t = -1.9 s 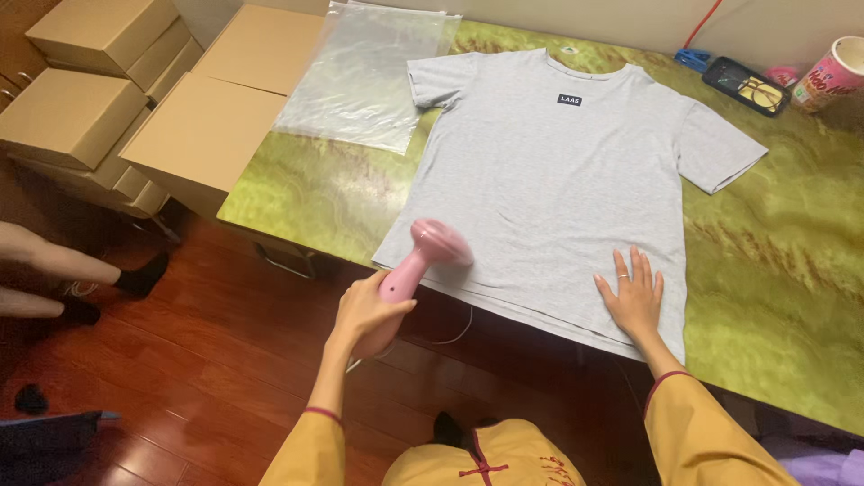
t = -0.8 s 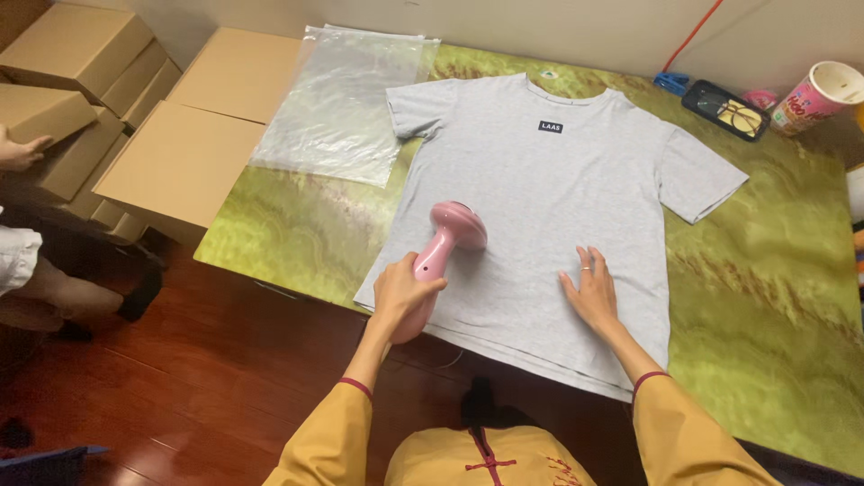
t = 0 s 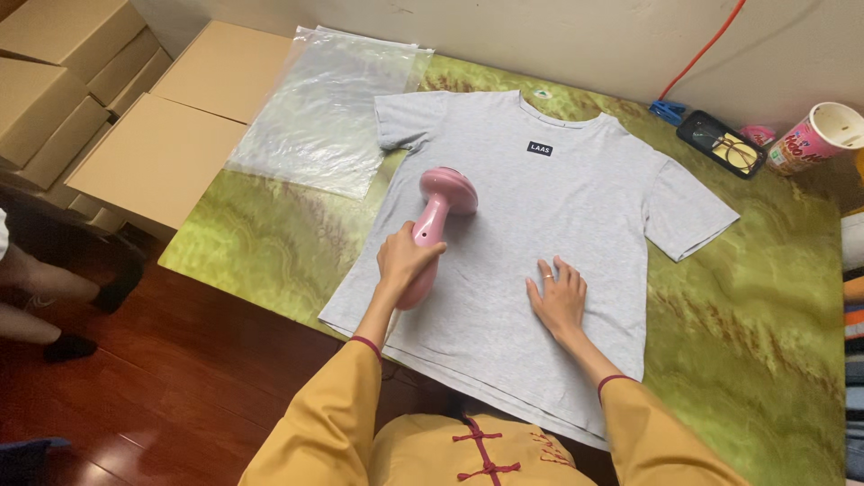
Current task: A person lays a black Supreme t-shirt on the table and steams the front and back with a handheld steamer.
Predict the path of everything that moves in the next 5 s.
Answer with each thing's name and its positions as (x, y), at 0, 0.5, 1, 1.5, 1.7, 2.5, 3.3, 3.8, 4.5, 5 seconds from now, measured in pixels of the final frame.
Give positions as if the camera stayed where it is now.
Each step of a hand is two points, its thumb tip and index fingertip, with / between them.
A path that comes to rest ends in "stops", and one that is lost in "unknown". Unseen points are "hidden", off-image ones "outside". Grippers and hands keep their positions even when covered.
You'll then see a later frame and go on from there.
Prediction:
pink handheld steamer: (431, 228) (453, 176) (459, 129) (458, 111) (441, 126) (428, 138) (436, 112) (426, 159) (410, 190) (388, 234)
left hand: (449, 248)/(420, 236) (471, 191)/(441, 188) (478, 137)/(448, 140) (476, 120)/(446, 121) (462, 136)/(433, 136) (446, 149)/(419, 146) (453, 121)/(426, 121) (441, 174)/(417, 168) (429, 208)/(402, 198) (405, 252)/(380, 237)
right hand: (529, 283)/(541, 264) (522, 237)/(532, 211) (522, 233)/(533, 208) (538, 212)/(549, 191) (537, 212)/(548, 191) (532, 217)/(546, 195) (551, 202)/(568, 181) (517, 207)/(530, 190) (490, 225)/(495, 205) (460, 238)/(467, 216)

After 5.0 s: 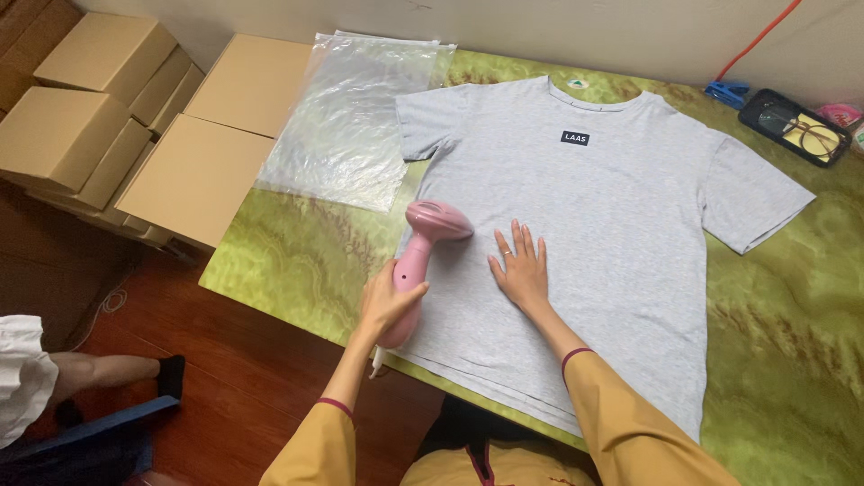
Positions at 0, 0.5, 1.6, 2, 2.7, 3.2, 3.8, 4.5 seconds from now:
pink handheld steamer: (412, 266) (395, 300) (390, 344) (366, 372) (379, 371) (359, 386) (323, 394) (305, 271)
left hand: (430, 286)/(404, 266) (412, 325)/(389, 301) (400, 373)/(385, 340) (377, 399)/(360, 368) (395, 402)/(377, 368) (367, 421)/(357, 378) (327, 431)/(320, 384) (319, 289)/(305, 273)
right hand: (490, 258)/(496, 234) (489, 258)/(496, 234) (488, 360)/(512, 328) (488, 362)/(510, 330) (488, 371)/(512, 324) (488, 381)/(514, 322) (487, 383)/(515, 324) (471, 281)/(498, 255)

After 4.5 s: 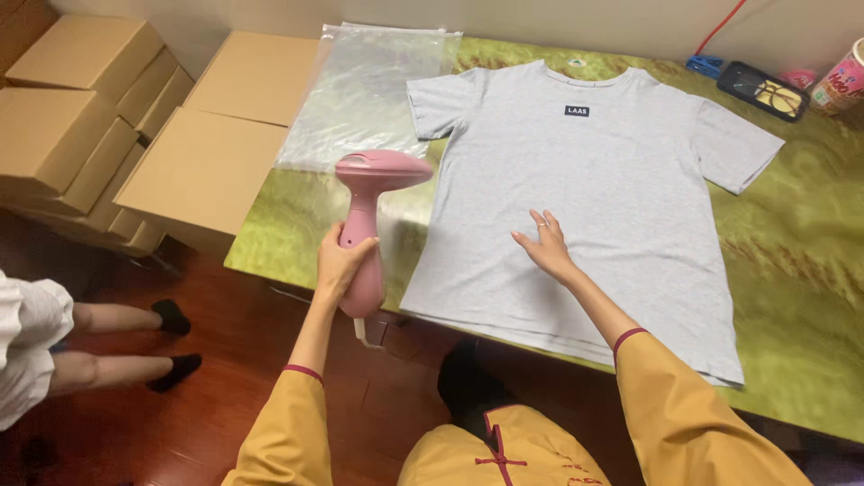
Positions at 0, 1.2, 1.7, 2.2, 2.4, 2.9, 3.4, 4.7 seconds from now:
pink handheld steamer: (362, 227) (440, 73) (444, 63) (422, 74) (415, 80) (403, 100) (401, 104) (617, 258)
left hand: (379, 242)/(359, 232) (456, 80)/(433, 85) (458, 70)/(435, 76) (437, 77)/(414, 88) (432, 82)/(408, 96) (419, 110)/(396, 116) (416, 115)/(394, 119) (454, 169)/(456, 171)
right hand: (512, 235)/(532, 213) (465, 147)/(479, 126) (466, 148)/(479, 126) (466, 148)/(479, 126) (466, 148)/(479, 127) (465, 148)/(479, 128) (466, 150)/(479, 128) (600, 239)/(592, 233)

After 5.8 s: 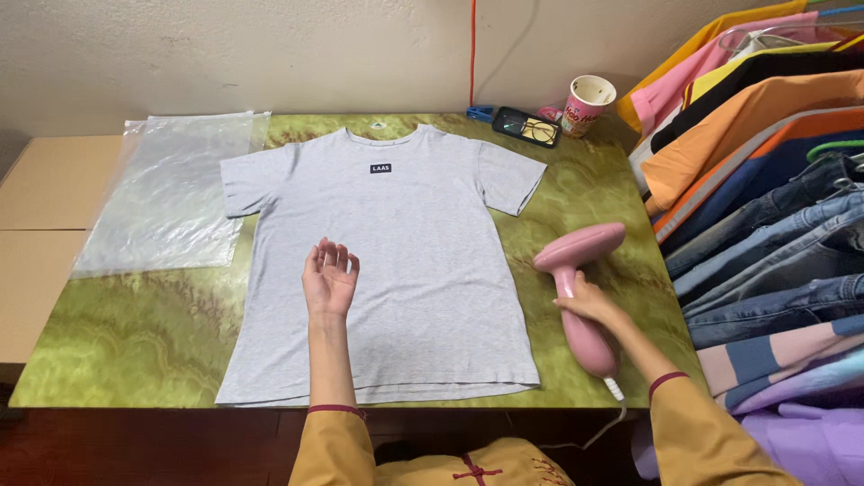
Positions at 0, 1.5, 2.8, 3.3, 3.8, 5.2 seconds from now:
light grey t-shirt: (379, 257) (401, 249) (430, 241) (417, 260) (420, 289) outside
left hand: (316, 247)/(324, 240) (326, 150)/(324, 137) (390, 153)/(392, 151) (350, 177)/(350, 163) (350, 195)/(352, 185) (70, 477)/(93, 458)
right hand: (552, 301)/(575, 277) (440, 157)/(443, 145) (447, 169)/(450, 159) (435, 165)/(429, 159) (468, 176)/(467, 180) outside

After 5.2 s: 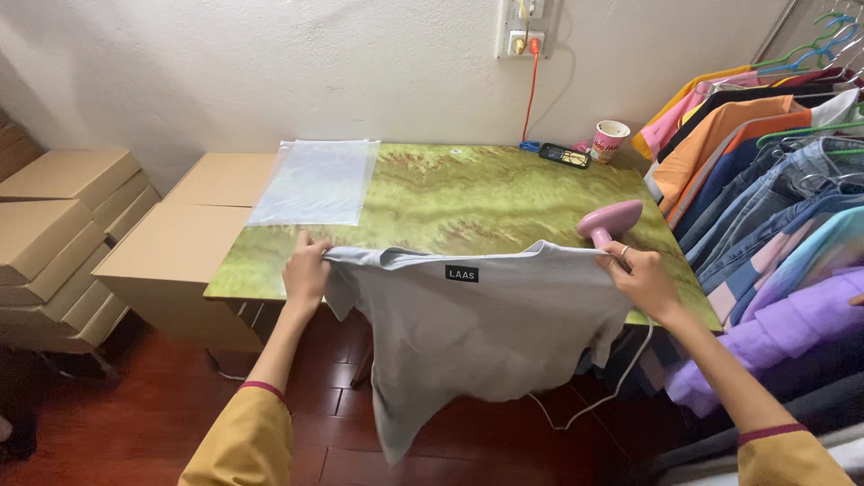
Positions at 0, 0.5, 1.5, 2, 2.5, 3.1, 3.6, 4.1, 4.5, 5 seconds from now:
light grey t-shirt: (473, 331) (449, 385) (474, 260) (456, 211) (452, 198) (453, 183) (453, 183) (452, 215) (453, 218) (460, 195)
left hand: (324, 259)/(333, 254) (300, 299)/(311, 289) (364, 219)/(366, 213) (376, 170)/(377, 170) (388, 164)/(389, 164) (433, 180)/(424, 175) (432, 172)/(422, 168) (473, 174)/(463, 166) (486, 177)/(479, 170) (488, 178)/(480, 171)
right hand: (599, 258)/(598, 263) (616, 296)/(616, 289) (578, 205)/(579, 209) (541, 156)/(546, 164) (524, 146)/(528, 155) (505, 191)/(515, 182) (506, 185)/(519, 173) (557, 202)/(571, 202) (548, 202)/(556, 208) (558, 174)/(556, 178)

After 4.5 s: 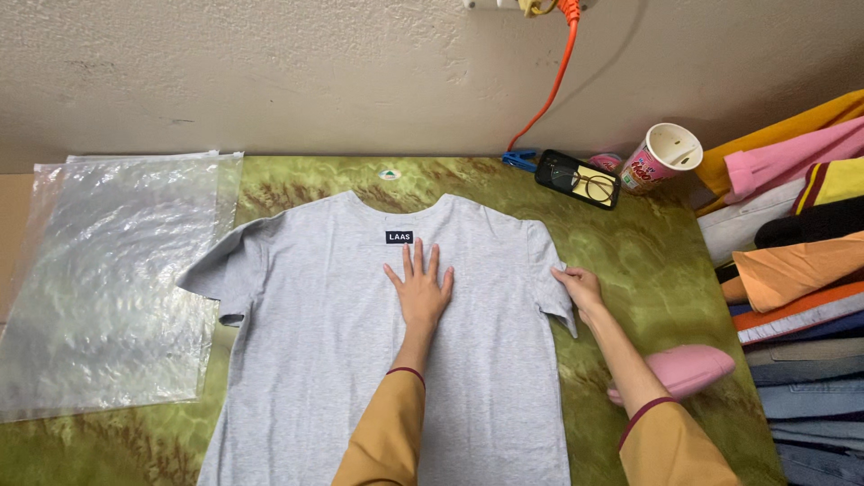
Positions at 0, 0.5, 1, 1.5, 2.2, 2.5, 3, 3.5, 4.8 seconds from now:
left hand: (450, 270)/(437, 248) (453, 267)/(438, 245) (454, 267)/(439, 245) (457, 267)/(441, 245) (457, 266)/(441, 243) (456, 266)/(440, 243) (456, 265)/(440, 243) (289, 275)/(264, 252) (303, 255)/(296, 237)
right hand: (549, 268)/(560, 271) (576, 245)/(571, 246) (587, 257)/(617, 262) (600, 263)/(622, 249) (574, 252)/(596, 236) (524, 258)/(526, 234) (506, 264)/(514, 238) (438, 292)/(441, 262) (435, 292)/(442, 262)

